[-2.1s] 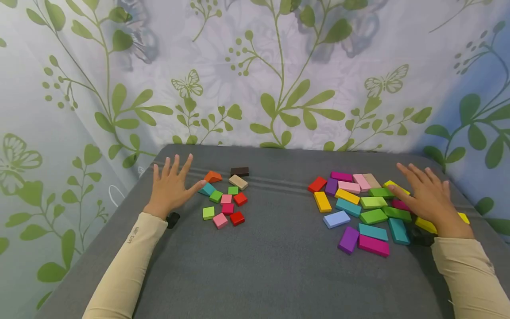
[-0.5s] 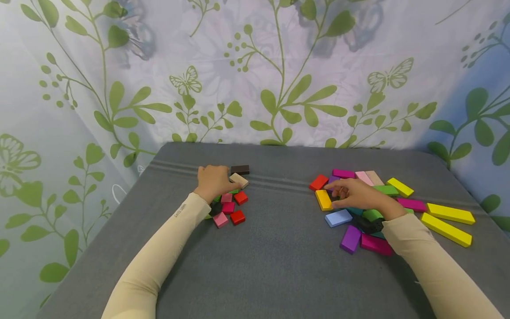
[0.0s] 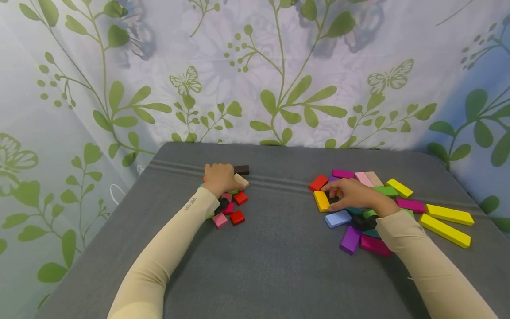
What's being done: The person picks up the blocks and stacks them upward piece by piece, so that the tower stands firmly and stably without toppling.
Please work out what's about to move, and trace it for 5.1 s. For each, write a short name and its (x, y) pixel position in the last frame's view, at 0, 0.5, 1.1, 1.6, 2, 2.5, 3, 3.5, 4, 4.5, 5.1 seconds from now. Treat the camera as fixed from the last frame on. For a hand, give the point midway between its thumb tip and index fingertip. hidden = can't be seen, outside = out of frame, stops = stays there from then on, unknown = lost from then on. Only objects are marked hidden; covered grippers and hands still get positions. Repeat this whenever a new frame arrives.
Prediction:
tan wooden block: (241, 181) (258, 190) (266, 208) stops
golden yellow block: (321, 200) (307, 205) (290, 211) (279, 212) stops
dark brown block: (241, 169) (241, 169) (241, 169) (241, 169) (241, 169) (241, 169) (241, 169) (243, 168) (245, 168) (252, 169) (266, 176)
left hand: (241, 186) (260, 193) (268, 210) (269, 211) (269, 210) (270, 210) (262, 191) (245, 176) (245, 174) (254, 170) (269, 179)
right hand: (329, 202) (314, 207) (296, 213) (286, 213) (286, 213) (286, 212) (315, 188) (325, 185) (324, 186) stops

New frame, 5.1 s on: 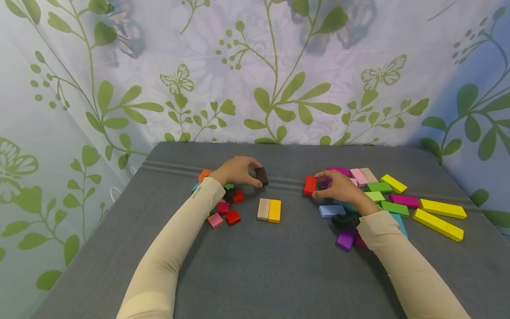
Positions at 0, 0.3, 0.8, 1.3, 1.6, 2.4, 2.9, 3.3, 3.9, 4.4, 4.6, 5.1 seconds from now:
dark brown block: (261, 175) (275, 186) (288, 207) (286, 211) stops
red rectangular block: (310, 185) (310, 187) (305, 201) (300, 213) stops
light blue block: (331, 211) (331, 211) hidden hidden hidden (328, 210) (323, 202) (303, 194) (281, 193) (273, 194) stops
left hand: (264, 178) (279, 189) (292, 208) (289, 213) (288, 213) (277, 206) (265, 198) (263, 207) stops
right hand: (318, 187) (317, 190) (312, 204) (308, 216) (305, 216) (333, 209) (333, 206) (311, 197) (294, 194) (285, 196) (284, 196) (294, 188)

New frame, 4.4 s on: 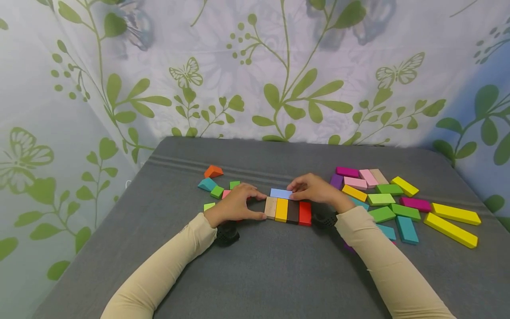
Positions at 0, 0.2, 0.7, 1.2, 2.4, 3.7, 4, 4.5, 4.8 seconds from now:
dark purple block: (336, 181) (336, 181) (335, 182) (334, 184) (312, 193) (301, 196) stops
bright purple block: (355, 242) (355, 242) (355, 242) (355, 242) (355, 242) (355, 242) (355, 242) (357, 239) (344, 239)
right hand: (293, 195) (292, 195) (303, 187) (338, 183) (323, 197) (315, 198) (327, 206) (359, 237) (351, 239)

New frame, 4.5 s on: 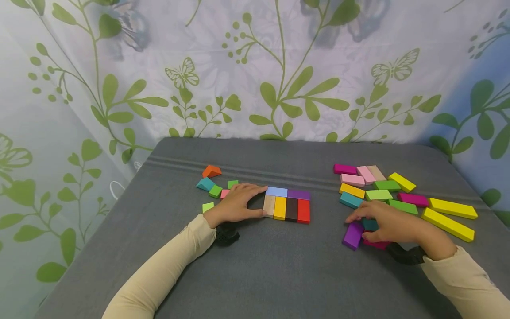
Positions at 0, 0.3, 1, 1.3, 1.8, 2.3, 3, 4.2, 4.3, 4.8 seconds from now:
bright purple block: (353, 235) (341, 236) (301, 237) (288, 234) (273, 225) stops
magenta block: (376, 244) (376, 244) (376, 244) (376, 244) (376, 244) (376, 244) (376, 244) (373, 239) (365, 238) (324, 233)
right hand: (357, 234) (349, 236) (316, 241) (301, 238) (287, 231) (287, 227) (315, 222) (388, 246) (379, 245) (336, 237)

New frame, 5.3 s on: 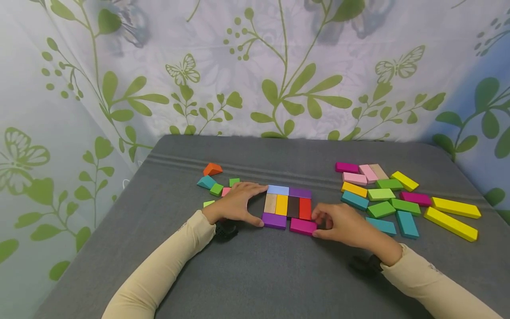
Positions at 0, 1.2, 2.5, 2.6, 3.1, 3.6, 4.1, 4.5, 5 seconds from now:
teal rectangular block: (355, 199) (351, 198) (306, 198) (301, 200) (280, 203) stops
golden yellow block: (355, 189) (355, 189) (355, 189) (355, 189) (355, 189) (355, 189) (348, 188) (345, 195) (336, 199)
right hand: (317, 231) (353, 204) (314, 202) (308, 203) (286, 205) (284, 203) (348, 188) (351, 195) (343, 202)

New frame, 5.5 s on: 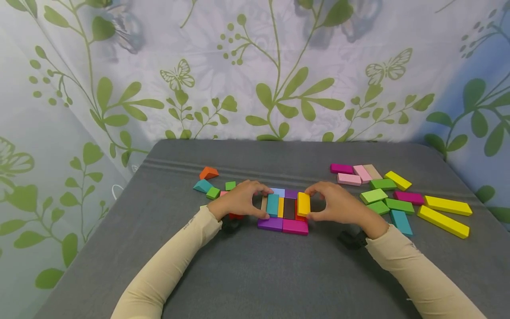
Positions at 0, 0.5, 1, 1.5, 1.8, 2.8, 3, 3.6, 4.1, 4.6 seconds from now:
long yellow block: (443, 222) (443, 222) (443, 222) (443, 222) (443, 222) (422, 205) (417, 202) (375, 195) (347, 196) (320, 194)
right hand: (310, 206) (304, 210) (344, 203) (401, 192) (444, 201) unknown

